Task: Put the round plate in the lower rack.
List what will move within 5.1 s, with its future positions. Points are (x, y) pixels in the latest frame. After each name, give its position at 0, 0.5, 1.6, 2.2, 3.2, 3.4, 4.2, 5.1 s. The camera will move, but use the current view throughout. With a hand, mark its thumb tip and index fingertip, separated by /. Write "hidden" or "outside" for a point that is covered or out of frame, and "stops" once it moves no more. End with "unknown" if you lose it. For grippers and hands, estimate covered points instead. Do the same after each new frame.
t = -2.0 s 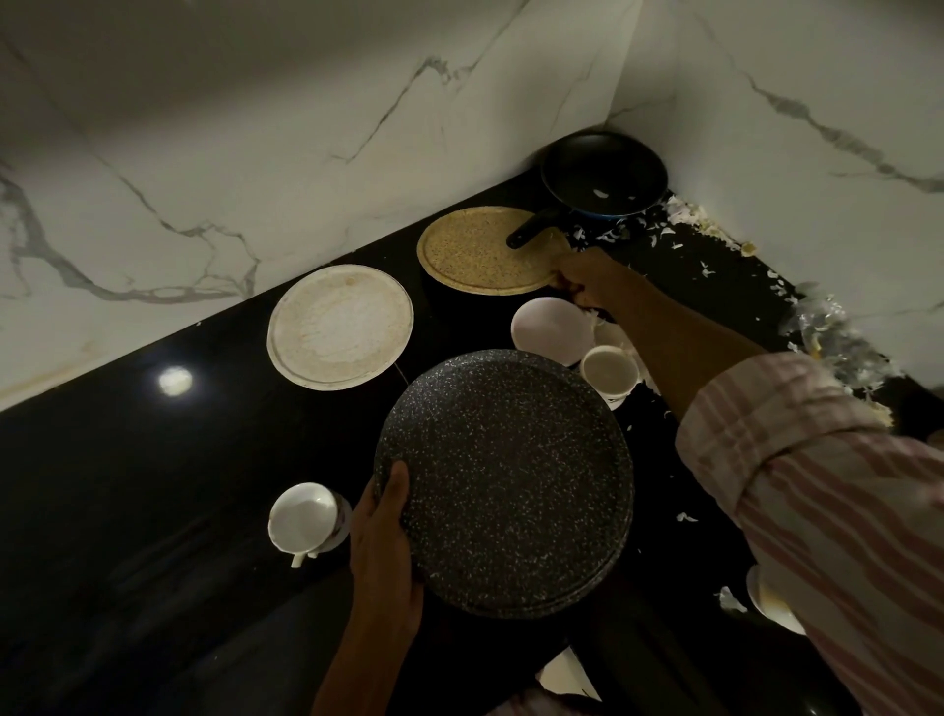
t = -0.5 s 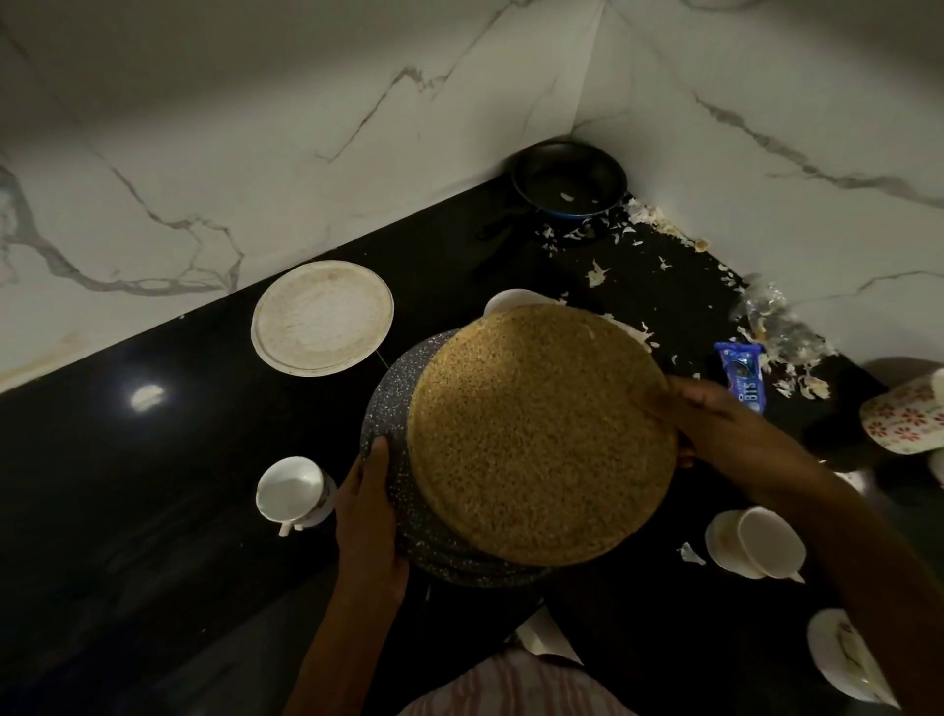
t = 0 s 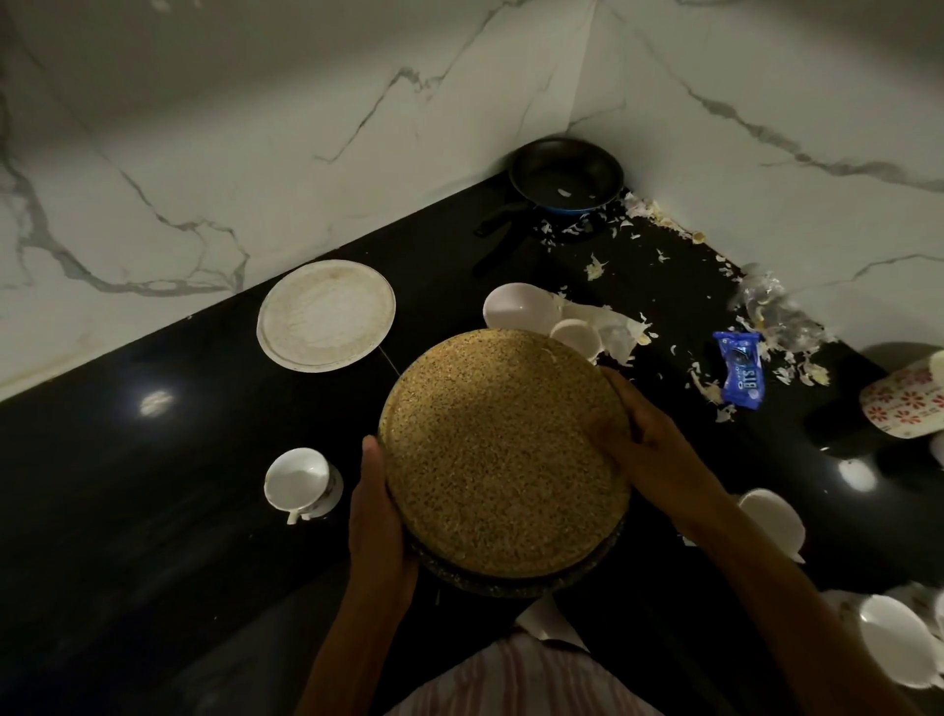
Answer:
tan speckled round plate: (504, 452) (481, 457) (456, 489) (479, 476) (403, 462) (478, 587) (513, 629) (504, 687)
off-white round plate: (326, 314) (326, 314) (326, 313) (371, 315) (526, 465) (518, 475) (529, 502) (543, 552)
dark speckled round plate: (504, 585) (487, 587) (469, 604) (487, 597) (496, 605) (504, 613) (511, 651) (499, 710)
left hand: (375, 437)/(411, 433) (387, 442)/(378, 423) (385, 459)/(373, 444) (396, 456)/(388, 438) (398, 450)/(405, 435) (401, 450)/(419, 437) (434, 475)/(413, 437) (447, 490)/(446, 458)
right hand: (587, 410)/(592, 359) (547, 357)/(553, 324) (366, 327)/(398, 319) (423, 304)/(431, 301) (608, 402)/(585, 391) (602, 421)/(590, 398) (605, 453)/(622, 404) (637, 494)/(651, 454)

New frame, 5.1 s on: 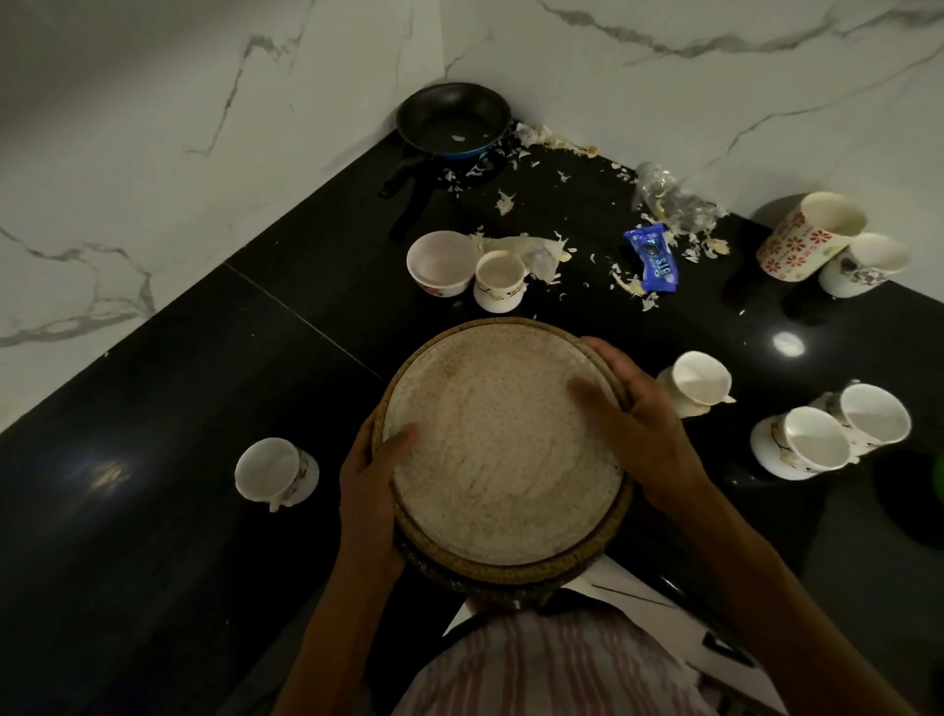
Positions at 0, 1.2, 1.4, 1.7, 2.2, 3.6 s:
tan speckled round plate: (504, 573) (800, 710) outside outside outside outside
off-white round plate: (503, 443) (678, 671) outside outside outside outside
dark speckled round plate: (504, 592) outside outside outside outside outside
left hand: (411, 428)/(403, 401) (594, 623)/(559, 582) (593, 661)/(569, 632) outside/(532, 659) outside outside
right hand: (577, 376)/(579, 337) (794, 702)/(828, 607) outside outside outside unknown

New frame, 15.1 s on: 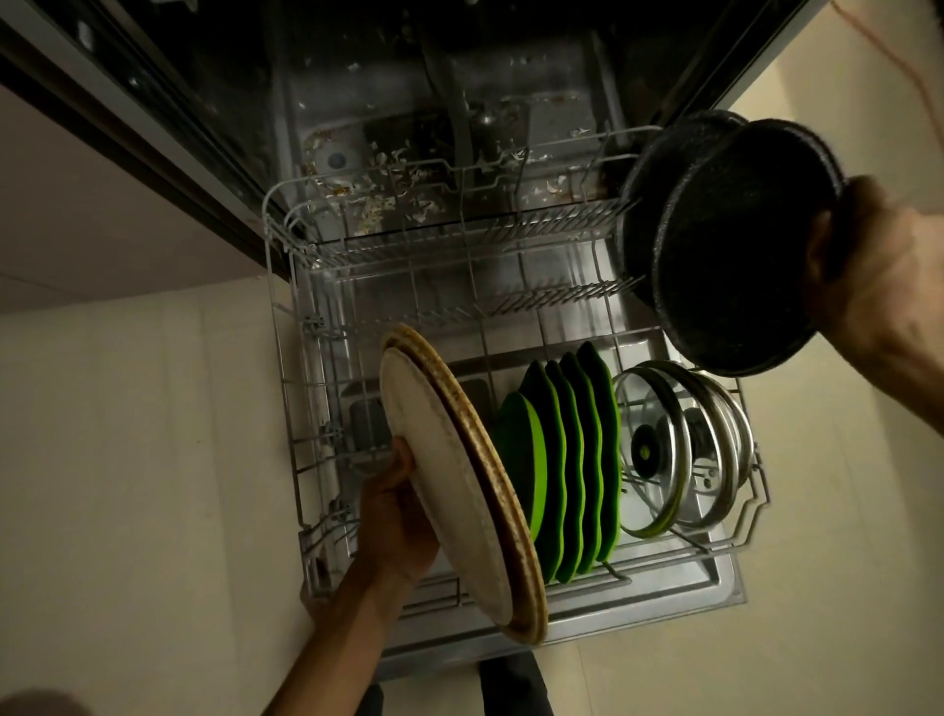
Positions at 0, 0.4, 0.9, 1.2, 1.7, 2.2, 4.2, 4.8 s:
tan speckled round plate: (490, 472) (483, 476) (478, 474) (480, 473) (497, 477) (495, 477) (732, 248) (680, 251)
dark speckled round plate: (748, 247) (718, 259) (688, 254) (687, 238) (680, 214) (682, 216) (691, 134) (691, 134)
left hand: (414, 453)/(433, 440) (435, 452)/(442, 439) (429, 465)/(442, 434) (429, 446)/(440, 433) (425, 445)/(448, 447) (416, 453)/(444, 455) (444, 443)/(449, 443) (427, 459)/(465, 437)
right hand: (828, 204)/(829, 227) (786, 220)/(791, 232) (748, 216)/(749, 208) (743, 186)/(754, 175) (753, 167)/(766, 143) (730, 196)/(767, 150) (811, 230)/(819, 243) (751, 213)/(741, 200)

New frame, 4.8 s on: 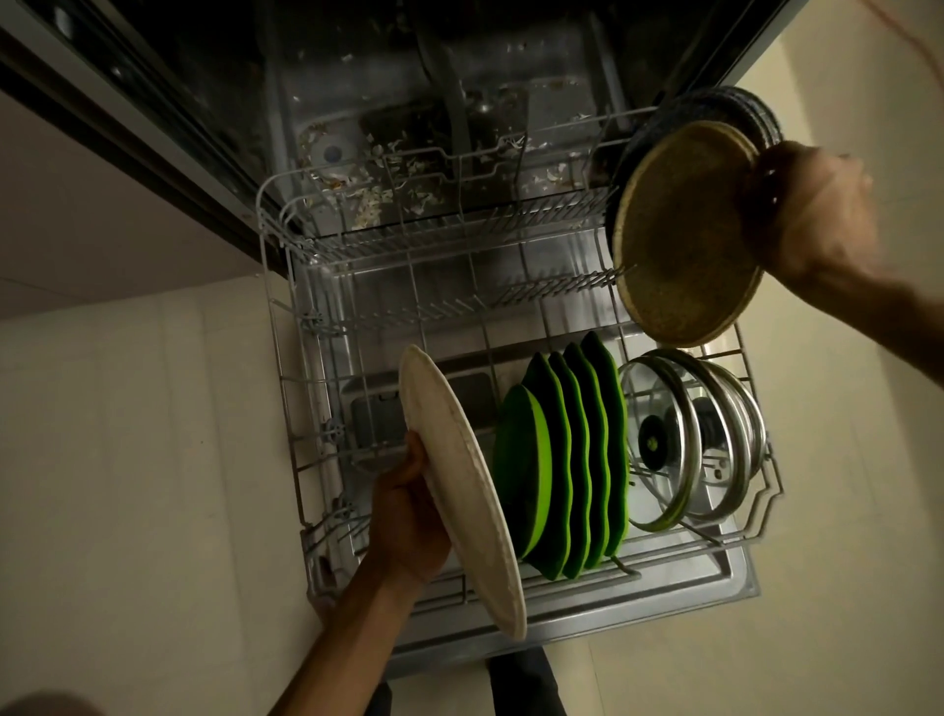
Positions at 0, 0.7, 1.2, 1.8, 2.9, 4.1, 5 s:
tan speckled round plate: (687, 233) (679, 214) (677, 198) (673, 148) stops
off-white round plate: (463, 492) (472, 487) (473, 481) (503, 456) (709, 235) (648, 230) (645, 203)
left hand: (429, 454)/(467, 431) (448, 438)/(464, 436) (444, 437)/(466, 438) (457, 424)/(479, 425) (432, 414)/(448, 414) (446, 411)/(463, 416) (453, 398)/(459, 401)
right hand: (761, 190)/(751, 178) (752, 148)/(755, 122) (752, 186)/(771, 141) (532, 510)/(507, 461) (765, 229)/(760, 244) (684, 201)/(691, 180) (631, 275)/(642, 246)

